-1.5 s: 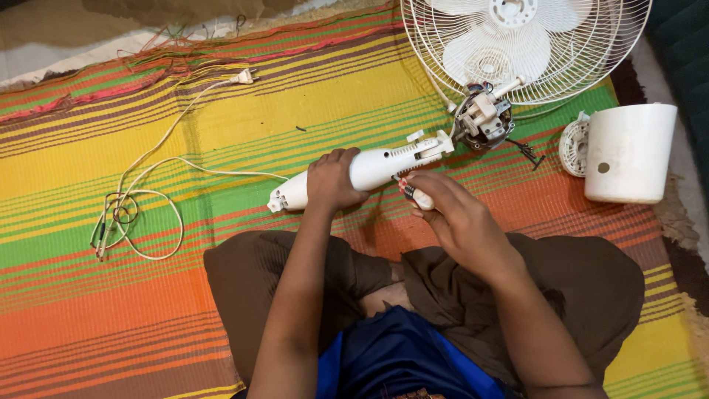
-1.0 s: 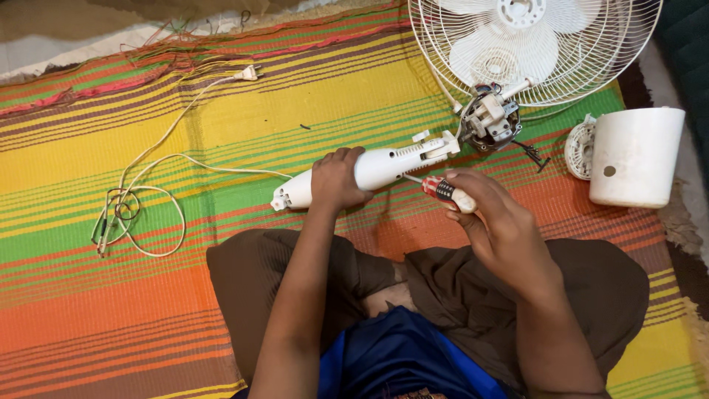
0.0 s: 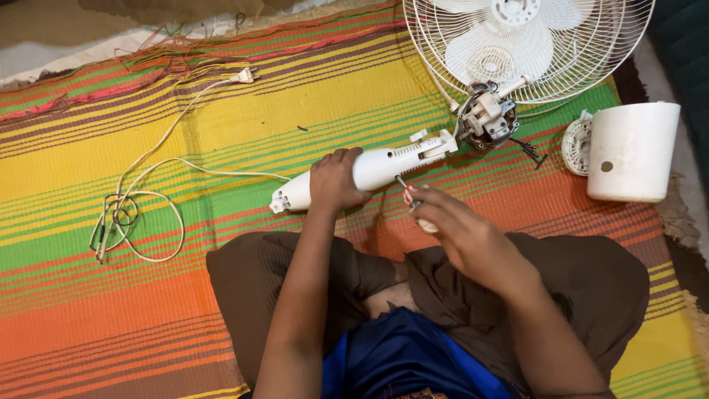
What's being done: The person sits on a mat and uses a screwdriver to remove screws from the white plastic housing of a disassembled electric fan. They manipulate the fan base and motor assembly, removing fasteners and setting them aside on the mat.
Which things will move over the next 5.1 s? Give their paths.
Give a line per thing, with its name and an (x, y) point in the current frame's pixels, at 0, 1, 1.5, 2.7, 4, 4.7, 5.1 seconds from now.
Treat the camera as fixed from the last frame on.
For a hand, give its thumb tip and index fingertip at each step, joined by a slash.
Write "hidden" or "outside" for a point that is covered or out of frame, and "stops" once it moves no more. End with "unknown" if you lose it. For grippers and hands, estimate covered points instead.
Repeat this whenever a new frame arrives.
screwdriver with stars-and-stripes handle: (414, 204) (407, 198) (400, 214) (408, 220) (410, 223) (408, 227) (414, 211)
left hand: (366, 194)/(359, 150) (369, 196)/(359, 149) (396, 213)/(413, 192) (372, 193)/(355, 154) stops
right hand: (435, 228)/(418, 209) (417, 222)/(402, 203) (420, 239)/(397, 225) (405, 258)/(412, 224) (398, 269)/(408, 236) (403, 277)/(404, 238) (441, 152)/(445, 153)

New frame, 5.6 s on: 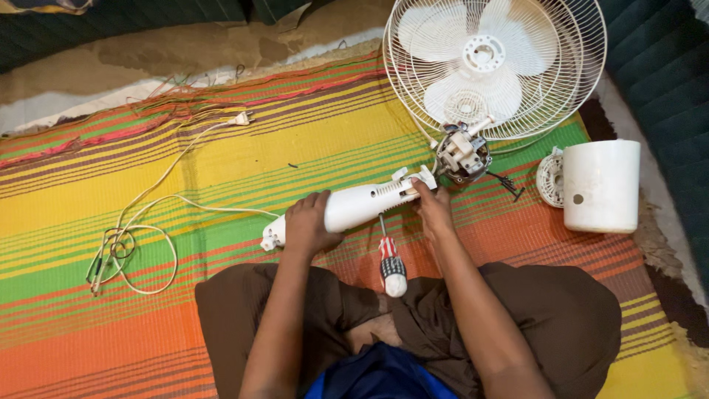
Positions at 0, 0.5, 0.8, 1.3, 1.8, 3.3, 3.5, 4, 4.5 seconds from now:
screwdriver with stars-and-stripes handle: (390, 259) (390, 259) (390, 259) (390, 259) (390, 259) (390, 259) (390, 259) (388, 195) (409, 205)
long white plastic fan stand housing: (350, 207) (352, 212) (352, 210) (355, 219) (353, 219) (361, 211) (360, 211) (363, 213) (366, 216)
fan motor assembly: (463, 154) (463, 154) (463, 154) (463, 154) (463, 154) (473, 148) stops
white wire fan grille with blades: (491, 52) (491, 52) (491, 52) (493, 38) (474, 39) (460, 50) stops
left hand: (341, 236)/(327, 190) (342, 239)/(330, 196) (339, 230)/(331, 190) (408, 98)/(407, 111) (376, 95)/(379, 93) (363, 235)/(352, 193) stops
right hand: (415, 180)/(421, 174) (412, 176)/(419, 174) (414, 175)/(420, 174) (412, 187)/(424, 185) (412, 191)/(426, 191) (435, 172)/(482, 163) (404, 214)/(419, 173) (395, 214)/(380, 183) (384, 221)/(403, 202)

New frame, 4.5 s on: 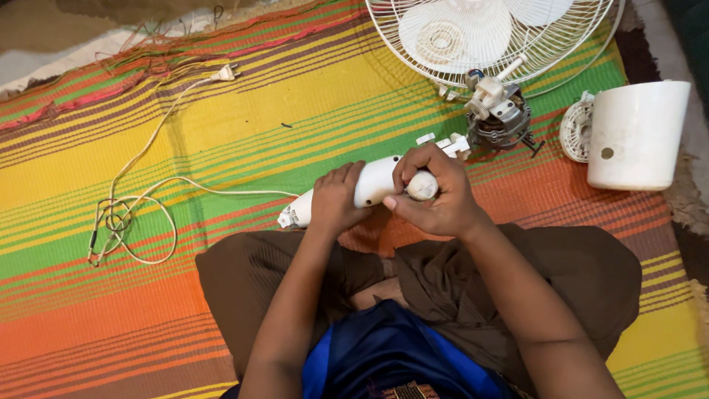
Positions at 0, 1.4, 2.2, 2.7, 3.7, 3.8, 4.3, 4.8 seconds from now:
screwdriver with stars-and-stripes handle: (418, 182) (450, 178) (403, 206) (406, 201) (404, 174) (398, 177) (402, 193) (405, 191)
left hand: (371, 208)/(361, 162) (370, 216)/(368, 175) (380, 218)/(367, 180) (384, 219)/(365, 175) (380, 216)/(368, 166) (384, 213)/(368, 167) (390, 217)/(371, 169) (402, 198)/(401, 167)
right hand: (390, 199)/(410, 178) (443, 178)/(463, 173) (385, 221)/(386, 205) (392, 221)/(404, 198) (393, 192)/(399, 156) (387, 197)/(391, 163) (391, 215)/(392, 184) (410, 208)/(397, 171)

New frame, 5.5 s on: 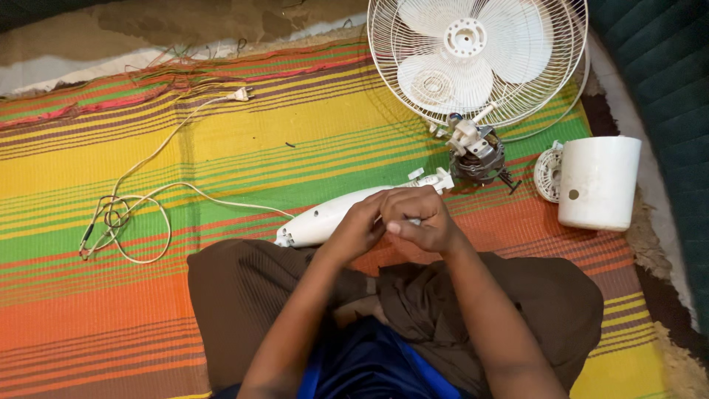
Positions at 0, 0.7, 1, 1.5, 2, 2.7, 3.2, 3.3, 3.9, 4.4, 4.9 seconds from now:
left hand: (390, 224)/(398, 193) (393, 230)/(398, 198) (393, 215)/(393, 197) (396, 220)/(396, 199) (398, 225)/(396, 201) (375, 212)/(352, 187) (368, 202)/(351, 188) stops
right hand: (389, 224)/(401, 230) (385, 230)/(404, 241) (375, 217)/(382, 229) (378, 220)/(386, 228) (376, 226)/(389, 235) (382, 223)/(403, 204) (390, 246)/(399, 221) (398, 252)/(401, 230) (386, 253)/(401, 214) (402, 255)/(404, 235) (386, 260)/(391, 227)

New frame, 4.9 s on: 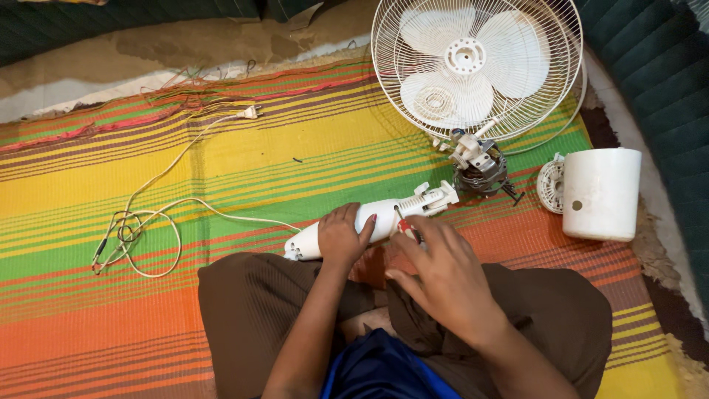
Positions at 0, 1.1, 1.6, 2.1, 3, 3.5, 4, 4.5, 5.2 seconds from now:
right hand: (394, 272)/(398, 239) (398, 258)/(421, 226) (416, 272)/(408, 248) (393, 267)/(411, 224) (396, 265)/(411, 231) (414, 272)/(397, 266) (400, 267)/(417, 235) (399, 274)/(396, 246) (402, 272)/(393, 261)

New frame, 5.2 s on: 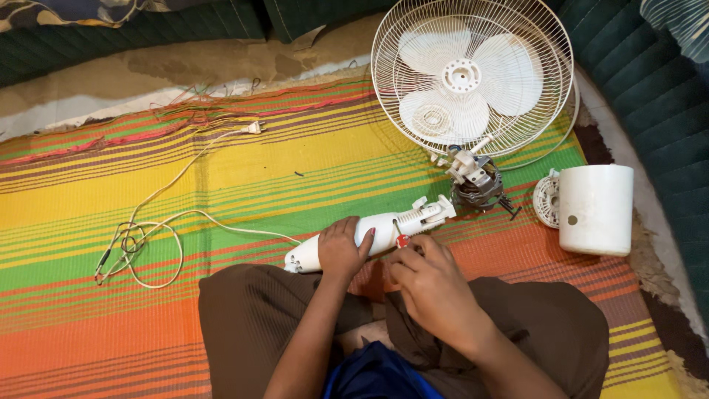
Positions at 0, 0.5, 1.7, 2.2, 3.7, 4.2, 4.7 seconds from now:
left hand: (372, 230)/(355, 218) (372, 229)/(355, 216) (372, 229)/(355, 216) (372, 229)/(356, 216) (396, 266)/(409, 240) (405, 261)/(403, 243) (400, 261)/(410, 241)
right hand: (399, 281)/(389, 270) (400, 275)/(409, 246) (407, 286)/(398, 273) (402, 271)/(419, 248) (414, 293)/(404, 280) (410, 288)/(414, 255) (413, 292)/(413, 254)

